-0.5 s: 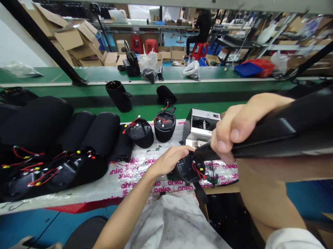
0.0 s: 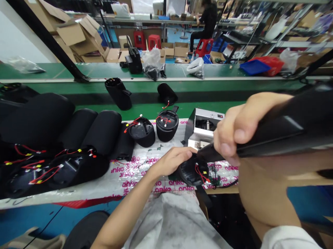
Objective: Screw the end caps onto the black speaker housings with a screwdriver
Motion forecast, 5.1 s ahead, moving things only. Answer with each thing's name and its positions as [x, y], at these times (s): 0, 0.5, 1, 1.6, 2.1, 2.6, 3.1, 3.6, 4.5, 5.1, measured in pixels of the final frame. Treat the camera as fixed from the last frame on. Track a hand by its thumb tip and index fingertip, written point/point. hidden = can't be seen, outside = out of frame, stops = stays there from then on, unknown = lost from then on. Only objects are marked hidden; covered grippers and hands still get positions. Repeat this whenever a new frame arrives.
black electric screwdriver: hidden hidden [209, 183] [207, 190] [208, 189] [240, 179] [220, 178] [220, 176] [220, 179] [218, 181]
left hand: [195, 151]/[201, 160] [205, 193]/[199, 156] [203, 190]/[195, 153] [203, 199]/[196, 157] [201, 196]/[198, 155] [206, 205]/[202, 159] [200, 191]/[197, 150] [195, 173]/[196, 156] [194, 166]/[192, 154] [189, 161]/[191, 154]

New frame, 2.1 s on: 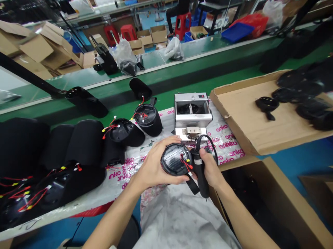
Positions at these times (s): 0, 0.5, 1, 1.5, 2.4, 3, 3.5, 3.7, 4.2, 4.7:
black electric screwdriver: [201, 173] [222, 158] [204, 161] [204, 160] [205, 162] [204, 164] [199, 151] [196, 142] [176, 86] hidden
left hand: [190, 183]/[181, 144] [194, 191]/[183, 147] [185, 179]/[177, 139] [178, 162]/[177, 145] [177, 156]/[174, 144] [171, 152]/[173, 144] [192, 179]/[178, 143] [193, 177]/[179, 143] stops
right hand: [198, 147]/[186, 162] [238, 141]/[202, 141] [186, 152]/[190, 155] [186, 154]/[190, 154] [185, 155]/[191, 155] [184, 153]/[191, 155] unknown

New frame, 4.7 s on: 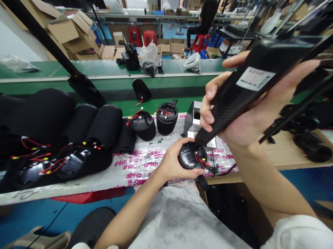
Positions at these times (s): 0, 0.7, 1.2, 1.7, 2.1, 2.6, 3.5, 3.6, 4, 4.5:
black electric screwdriver: [242, 90] [230, 90] [269, 76] [246, 125] [238, 142] [213, 166] [211, 168] [210, 169] [216, 174] [213, 170]
left hand: [205, 173]/[195, 141] [205, 172]/[194, 141] [205, 175]/[196, 141] [195, 147]/[194, 148] [194, 143]/[191, 147] [194, 143]/[191, 149] [202, 143]/[199, 137] [201, 142]/[195, 132] [183, 156]/[187, 142] [180, 150]/[188, 145]

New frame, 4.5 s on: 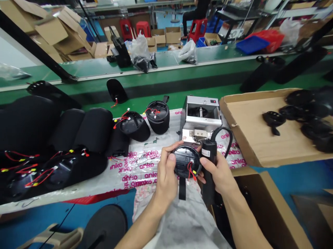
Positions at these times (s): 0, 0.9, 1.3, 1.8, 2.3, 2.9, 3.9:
black speaker housing with strap and wires: [186, 162] [186, 162] [185, 161] [184, 162] [185, 163] [178, 167] [184, 163]
left hand: [171, 153]/[180, 145] [182, 142]/[180, 146] [186, 142]/[199, 153] [190, 144]/[200, 158] [194, 145]/[200, 158] [185, 153]/[194, 158] [190, 146]/[199, 156]
right hand: [196, 156]/[194, 153] [196, 156]/[197, 152] [197, 156]/[202, 152] [196, 155]/[201, 148] [196, 155]/[202, 147] [188, 164]/[195, 155] [193, 160]/[200, 154]

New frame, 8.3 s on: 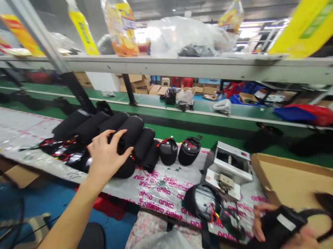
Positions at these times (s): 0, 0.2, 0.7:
black electric screwdriver: [278, 228] outside [303, 190]
left hand: [129, 144]/[124, 132] [134, 149]/[133, 134] [193, 201]/[192, 179]
right hand: [305, 229]/[257, 209] outside/[308, 209] outside/[270, 180]

